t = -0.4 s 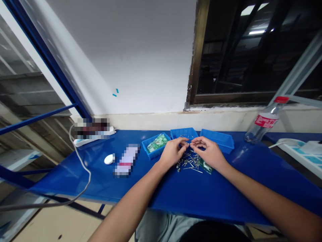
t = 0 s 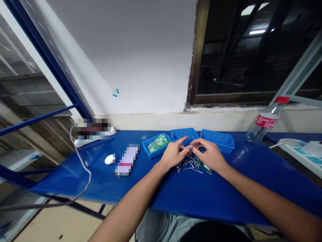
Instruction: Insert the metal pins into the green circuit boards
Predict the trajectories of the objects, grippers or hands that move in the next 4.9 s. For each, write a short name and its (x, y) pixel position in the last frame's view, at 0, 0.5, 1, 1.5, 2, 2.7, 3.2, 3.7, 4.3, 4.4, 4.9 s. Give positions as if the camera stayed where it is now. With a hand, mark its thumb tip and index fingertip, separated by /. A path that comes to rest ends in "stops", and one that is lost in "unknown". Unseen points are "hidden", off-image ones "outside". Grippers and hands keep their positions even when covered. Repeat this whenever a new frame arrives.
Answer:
left hand: (192, 147)/(189, 136) (188, 149)/(188, 134) (191, 149)/(193, 139) (188, 143)/(186, 130) (185, 140)/(184, 131) (185, 141)/(185, 131) (186, 141)/(186, 133) (187, 148)/(191, 142) (190, 147)/(192, 149) (191, 146)/(192, 150) (189, 151)/(191, 148)
right hand: (193, 148)/(191, 145) (191, 148)/(189, 146) (193, 145)/(193, 148) (193, 144)/(191, 146) (185, 155)/(180, 154) (187, 154)/(182, 155) (188, 153)/(186, 154) (192, 146)/(192, 143) (194, 148)/(190, 146) (194, 148)/(190, 146) (192, 148)/(191, 145)

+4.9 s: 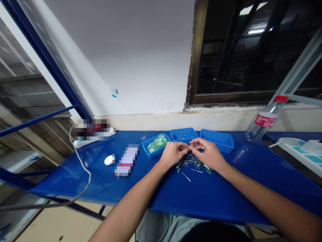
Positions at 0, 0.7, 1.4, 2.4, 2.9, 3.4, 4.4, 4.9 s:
left hand: (188, 151)/(191, 148) (192, 147)/(191, 149) (188, 150)/(190, 147) (191, 152)/(192, 148) (189, 156)/(191, 152) (185, 152)/(189, 150) (189, 148)/(191, 140) (190, 149)/(191, 136)
right hand: (191, 148)/(190, 145) (193, 148)/(190, 147) (192, 148)/(191, 145) (206, 138)/(203, 137) (202, 141)/(201, 140) (195, 145)/(191, 140) (193, 146)/(193, 146) (195, 146)/(191, 139)

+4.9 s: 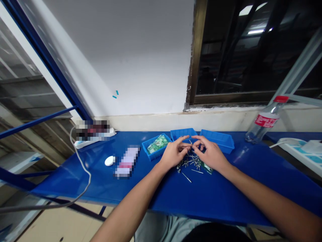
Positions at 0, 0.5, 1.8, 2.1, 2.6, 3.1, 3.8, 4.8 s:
left hand: (190, 150)/(191, 136) (191, 147)/(190, 136) (187, 144)/(187, 137) (187, 144)/(188, 138) (187, 144)/(188, 138) (187, 144)/(188, 138) (191, 150)/(194, 145) (193, 149)/(194, 148)
right hand: (195, 147)/(191, 139) (193, 148)/(191, 145) (192, 154)/(188, 155) (192, 152)/(188, 153) (192, 151)/(188, 153) (192, 151)/(188, 151) (194, 146)/(192, 146) (195, 148)/(190, 148)

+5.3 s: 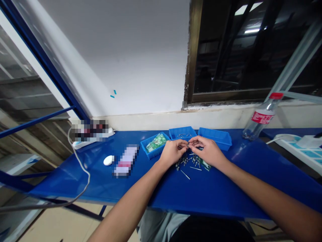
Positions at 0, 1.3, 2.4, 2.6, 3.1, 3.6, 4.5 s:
left hand: (188, 149)/(190, 144) (192, 156)/(192, 151) (188, 148)/(190, 139) (188, 147)/(189, 138) (190, 147)/(188, 135) (189, 147)/(191, 143) (191, 146)/(190, 145)
right hand: (190, 146)/(189, 143) (200, 138)/(199, 138) (193, 147)/(191, 147) (193, 146)/(190, 147) stops

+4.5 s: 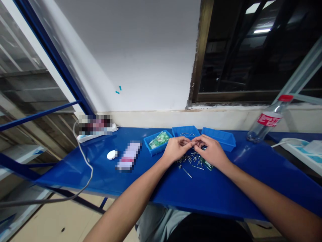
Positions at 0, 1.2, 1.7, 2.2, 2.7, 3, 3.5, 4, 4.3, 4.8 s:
left hand: (194, 145)/(193, 144) (194, 146)/(192, 144) (195, 156)/(196, 152) (190, 154)/(193, 152) (189, 146)/(193, 146) (192, 146)/(194, 140) (193, 147)/(195, 136) (194, 144)/(192, 132) (194, 145)/(191, 130) (194, 149)/(193, 133)
right hand: (195, 146)/(192, 144) (199, 144)/(194, 141) (205, 138)/(203, 138) (204, 138)/(203, 140) (196, 147)/(193, 146) (196, 147)/(195, 147) (197, 144)/(196, 144) (198, 144)/(194, 138) (195, 146)/(193, 144) (195, 145)/(195, 148)

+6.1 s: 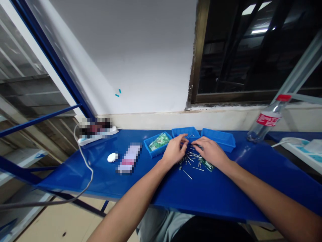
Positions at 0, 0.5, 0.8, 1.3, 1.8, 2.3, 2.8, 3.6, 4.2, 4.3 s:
left hand: (186, 145)/(190, 135) (188, 146)/(192, 135) (189, 145)/(192, 135) (191, 145)/(195, 144) (192, 144)/(192, 134) (193, 146)/(190, 134) (194, 150)/(194, 137) (194, 144)/(193, 131) (182, 134)/(183, 128) (183, 134)/(183, 128)
right hand: (195, 146)/(191, 145) (196, 148)/(193, 147) (197, 147)/(191, 144) (195, 144)/(193, 145) (196, 145)/(192, 139) (194, 147)/(192, 145) (196, 144)/(195, 148) (195, 143)/(194, 145) (187, 152)/(181, 151) (187, 154)/(178, 153)

